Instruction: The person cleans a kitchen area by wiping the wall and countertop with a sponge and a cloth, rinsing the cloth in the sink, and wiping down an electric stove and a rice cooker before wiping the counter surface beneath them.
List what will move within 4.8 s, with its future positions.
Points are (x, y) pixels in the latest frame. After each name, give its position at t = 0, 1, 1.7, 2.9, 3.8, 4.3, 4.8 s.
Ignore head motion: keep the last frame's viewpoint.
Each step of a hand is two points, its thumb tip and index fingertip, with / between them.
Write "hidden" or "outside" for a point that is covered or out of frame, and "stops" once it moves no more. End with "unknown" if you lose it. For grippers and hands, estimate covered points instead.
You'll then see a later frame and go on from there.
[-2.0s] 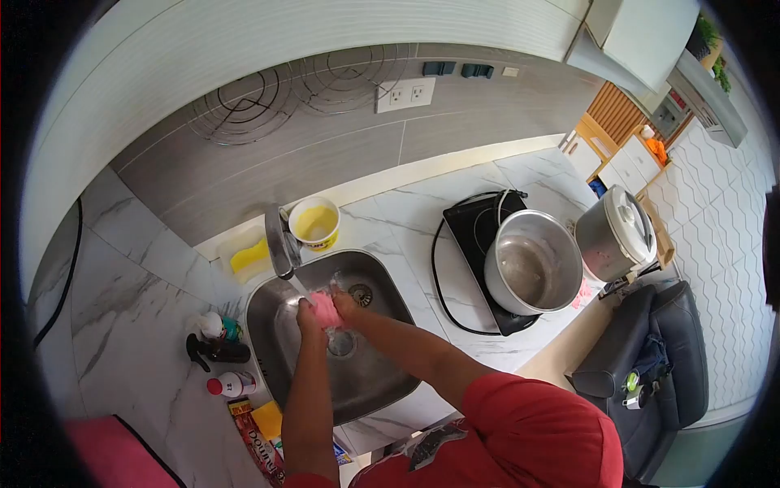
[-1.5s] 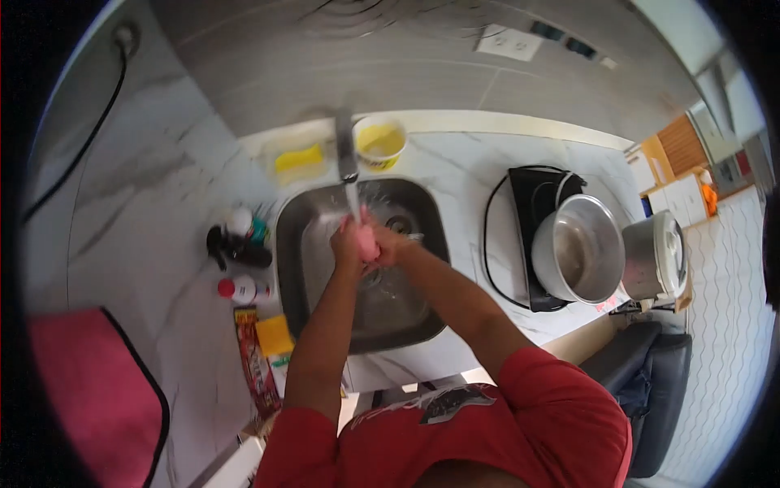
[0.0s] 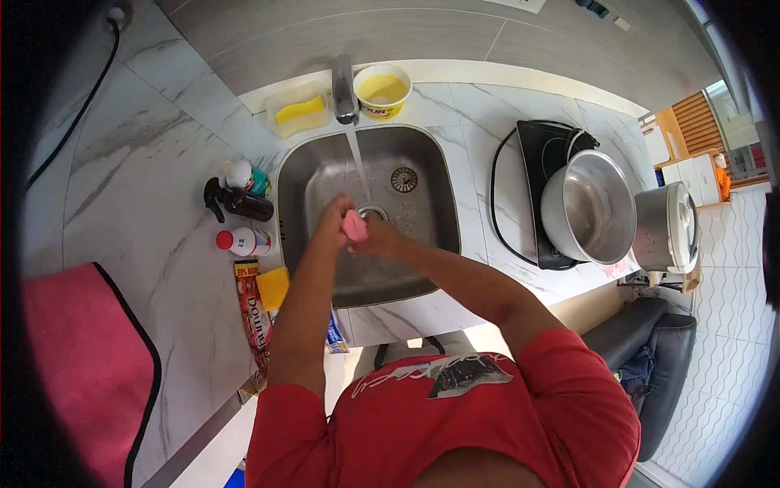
pink cleaning cloth: (353, 226) (462, 124) (388, 100) (584, 98) (531, 101) (502, 101) (575, 114)
yellow dish soap tub: (381, 91) (381, 91) (400, 156) (384, 98) stops
left hand: (343, 195)/(348, 197) (388, 132)/(390, 146) (382, 175)/(389, 183) (557, 96)/(538, 89) (572, 235)/(576, 191) (571, 241)/(573, 196) (610, 265)/(594, 263)
right hand: (357, 245)/(365, 234) (456, 123)/(470, 107) (365, 112)/(360, 92) (604, 81)/(585, 73) (534, 90)/(524, 72) (507, 117)/(491, 94) (579, 123)/(568, 101)

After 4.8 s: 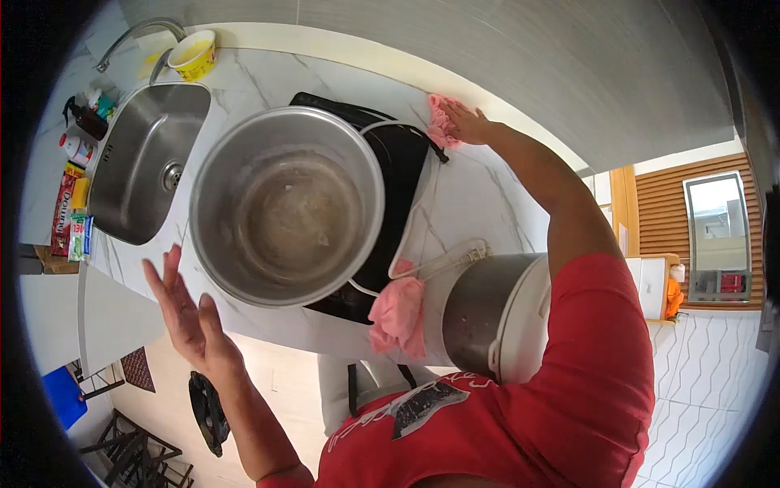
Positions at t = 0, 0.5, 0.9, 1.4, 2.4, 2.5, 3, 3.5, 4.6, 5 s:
pink cleaning cloth: (444, 121) (482, 138) (485, 141) (484, 137) (553, 180) (553, 180) (540, 217) (475, 179) (463, 209) (513, 186)
left hand: (203, 293)/(148, 259) (483, 349)/(465, 293) (555, 355)/(553, 314) (595, 350)/(575, 319) (582, 438)/(551, 446) (579, 449)/(550, 458) (570, 464)/(538, 474) (567, 415)/(523, 432) (591, 340)/(603, 365) (584, 332)/(606, 346)
right hand: (445, 133)/(439, 102) (481, 146)/(475, 120) (497, 148)/(493, 121) (475, 153)/(471, 128) (548, 184)/(554, 167) (548, 182)/(553, 168) (534, 223)/(539, 199) (476, 193)/(474, 185) (472, 227)/(463, 221) (510, 209)/(505, 197)

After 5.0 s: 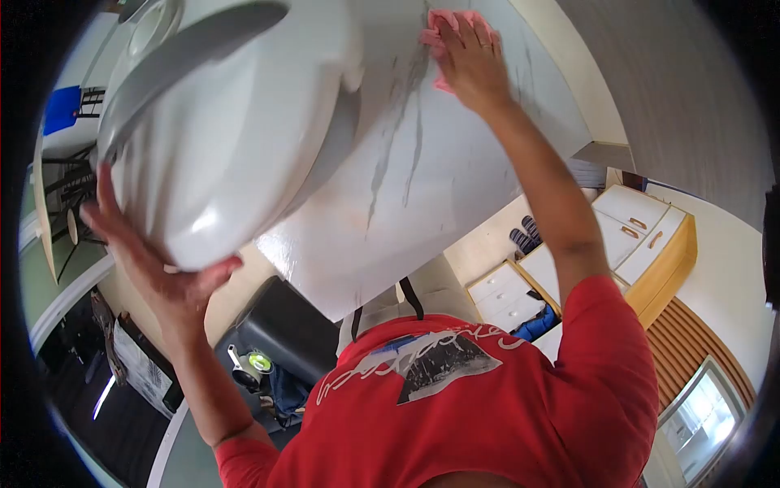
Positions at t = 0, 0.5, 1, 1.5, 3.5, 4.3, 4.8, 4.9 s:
pink cleaning cloth: (456, 41) (284, 259) (383, 132) (527, 63) hidden hidden hidden hidden
left hand: (249, 268)/(81, 213) (233, 187)/(98, 133) (230, 177)/(102, 133) (240, 192)/(104, 127) (276, 277)/(308, 168) (280, 253)/(287, 181) (272, 232)/(289, 188) (287, 232)/(304, 191)
right hand: (433, 71)/(429, 45) (291, 290)/(271, 258) (364, 165)/(365, 144) (499, 80)/(505, 54) unknown

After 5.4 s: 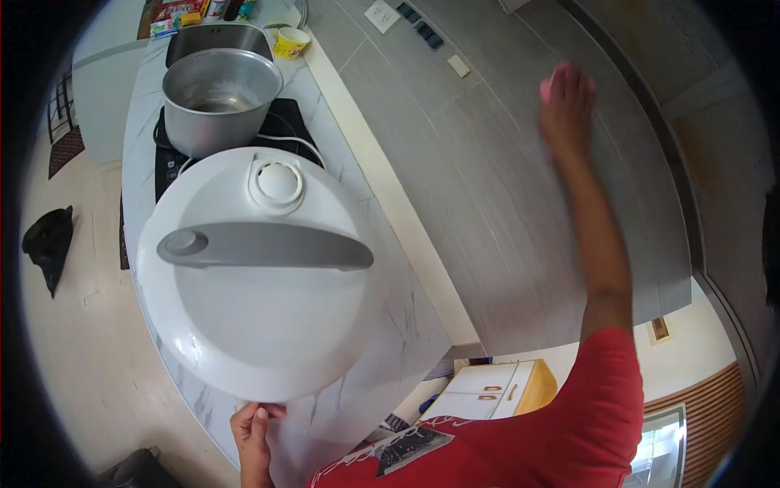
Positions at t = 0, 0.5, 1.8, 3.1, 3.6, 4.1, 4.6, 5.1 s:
pink cleaning cloth: (562, 85) (478, 147) (453, 338) (216, 395) (117, 124) (213, 28) (222, 52) (230, 50)
left hand: (256, 412)/(265, 397) (244, 414)/(263, 425) outside unknown
right hand: (542, 90)/(556, 69) (479, 160)/(477, 131) (455, 333)/(456, 315) (214, 407)/(208, 381) (128, 113)/(131, 112) (259, 25)/(255, 30) (280, 32)/(273, 35) (251, 29)/(250, 28)

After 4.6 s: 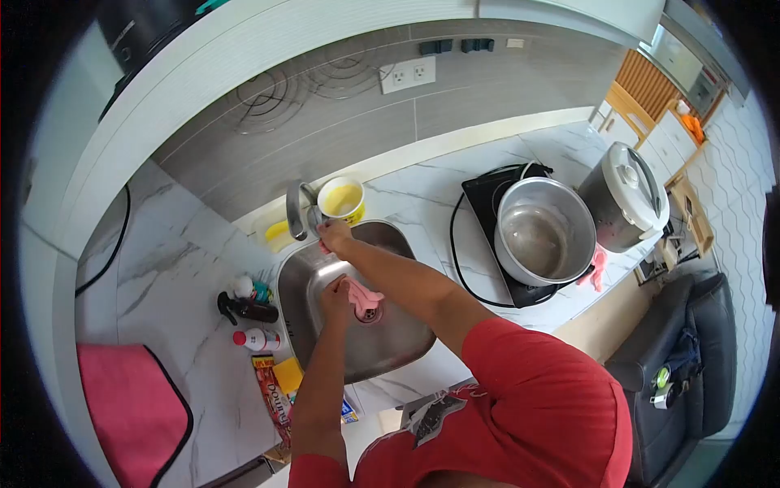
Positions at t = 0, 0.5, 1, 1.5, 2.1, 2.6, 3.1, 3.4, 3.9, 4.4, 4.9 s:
pink cleaning cloth: (362, 295) (360, 284) (356, 276) (338, 280) (333, 295) (336, 284) (342, 289) (343, 290) (346, 292) (352, 295) (357, 295)
left hand: (349, 282)/(349, 277) (345, 265)/(337, 256) (324, 254)/(315, 242) (315, 262)/(314, 248) (324, 273)/(334, 270) (320, 265)/(331, 262) (328, 284)/(342, 280) (340, 268)/(351, 268) (331, 275)/(344, 271) (330, 273)/(348, 268) (348, 285)/(344, 280)
right hand: (316, 225)/(318, 233) (314, 266)/(313, 269) (315, 263)/(310, 265) (308, 259)/(308, 253) (310, 288)/(318, 292) (340, 266)/(340, 265) (322, 295)/(328, 293) (333, 277)/(341, 278) (339, 275)/(342, 274) (335, 272)/(342, 269) (342, 265)/(350, 266)

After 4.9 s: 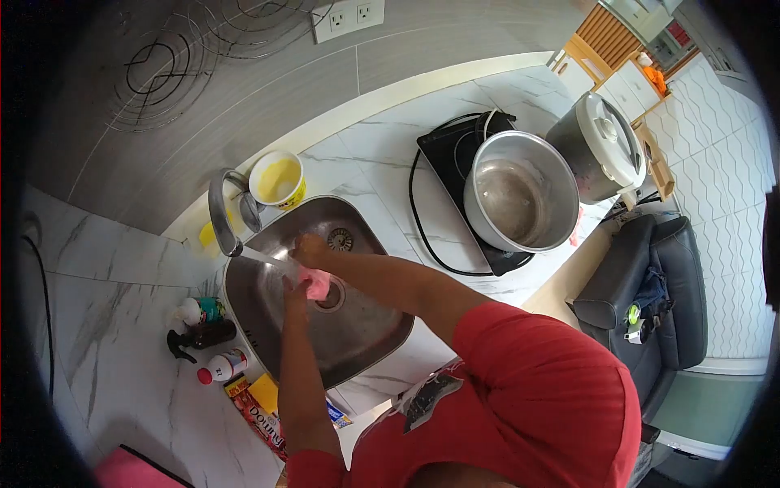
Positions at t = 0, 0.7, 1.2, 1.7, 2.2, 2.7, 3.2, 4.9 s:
pink cleaning cloth: (314, 283) (306, 282) (324, 307) (326, 319) (320, 313) (316, 322) (370, 295) outside
left hand: (301, 274)/(297, 268) (290, 286)/(288, 270) (307, 281)/(303, 262) (300, 282)/(295, 261) (291, 300)/(289, 287) (288, 316)/(299, 302) (228, 231)/(238, 236) (367, 247)/(352, 243)
right hand: (291, 254)/(300, 252) (302, 268)/(299, 272) (296, 288)/(295, 304) (315, 328)/(315, 321) (324, 324)/(328, 315) (319, 316)/(303, 304) (372, 283)/(351, 275) outside

